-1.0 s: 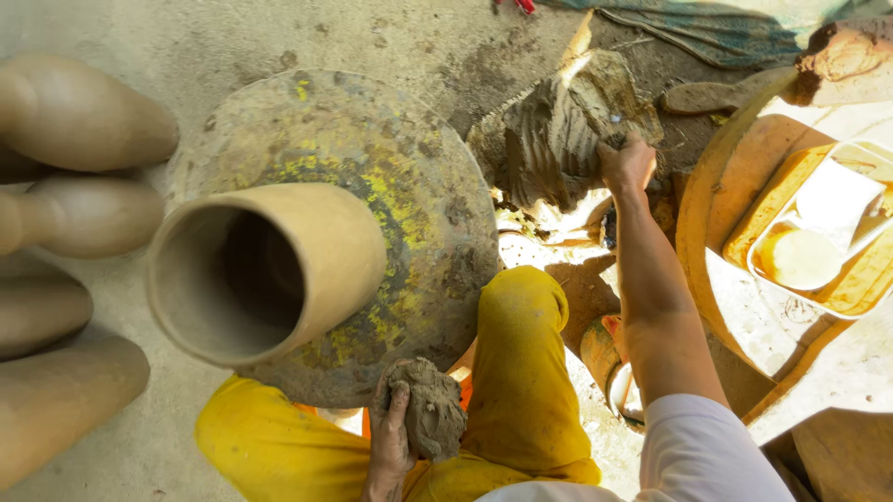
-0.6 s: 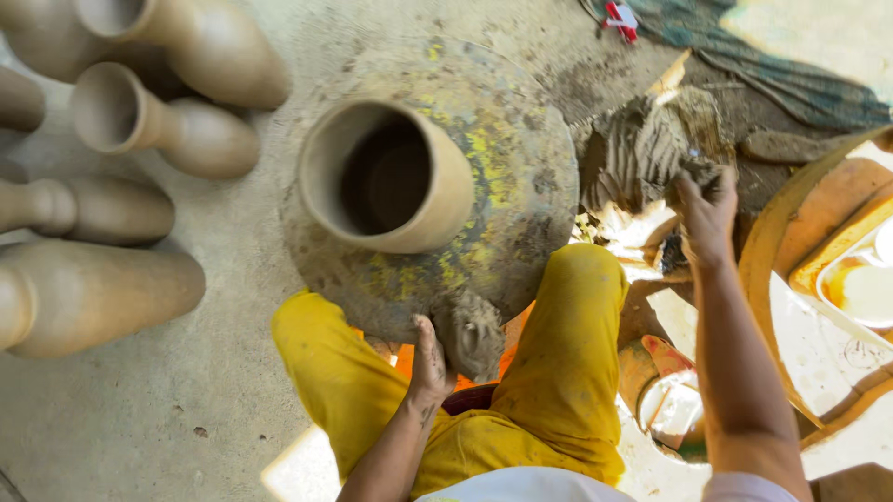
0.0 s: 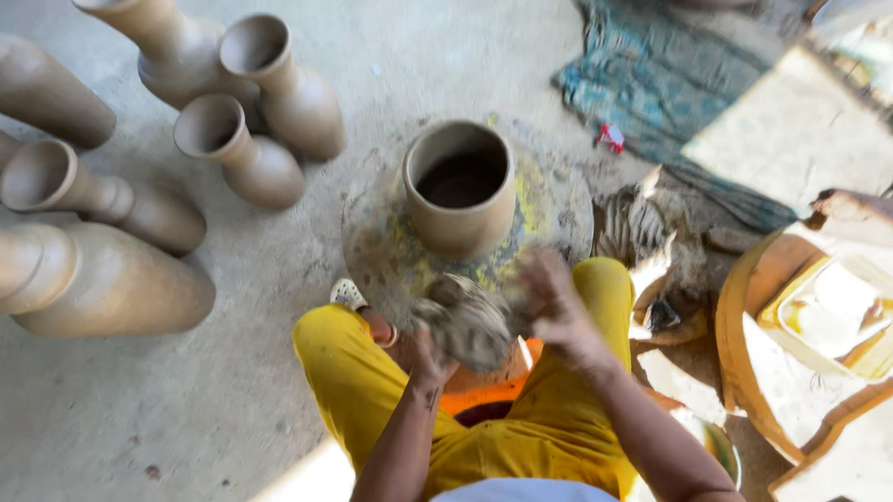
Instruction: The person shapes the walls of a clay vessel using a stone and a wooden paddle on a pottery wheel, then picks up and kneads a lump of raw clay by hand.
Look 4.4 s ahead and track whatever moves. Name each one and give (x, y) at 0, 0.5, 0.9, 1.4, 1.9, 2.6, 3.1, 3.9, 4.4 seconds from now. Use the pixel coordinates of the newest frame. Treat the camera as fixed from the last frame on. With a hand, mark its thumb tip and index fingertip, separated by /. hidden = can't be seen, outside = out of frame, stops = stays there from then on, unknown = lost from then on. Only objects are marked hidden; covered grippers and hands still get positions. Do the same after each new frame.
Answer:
lump of raw clay: (465, 323) (476, 333) (490, 361) (481, 350) (479, 360) (482, 390) (497, 400) (486, 375) (473, 367)
left hand: (440, 321)/(462, 285) (489, 332)/(477, 309) (481, 366)/(475, 297) (474, 337)/(465, 307) (471, 361)/(466, 310) (472, 392)/(477, 335) (480, 398)/(492, 341) (475, 377)/(483, 320) (459, 365)/(462, 320)
right hand: (531, 341)/(525, 270) (476, 375)/(494, 315) (533, 403)/(502, 296) (484, 411)/(497, 321) (504, 433)/(500, 355) (528, 444)/(496, 408) (556, 476)/(535, 446) (555, 399)/(521, 385) (571, 379)/(563, 372)

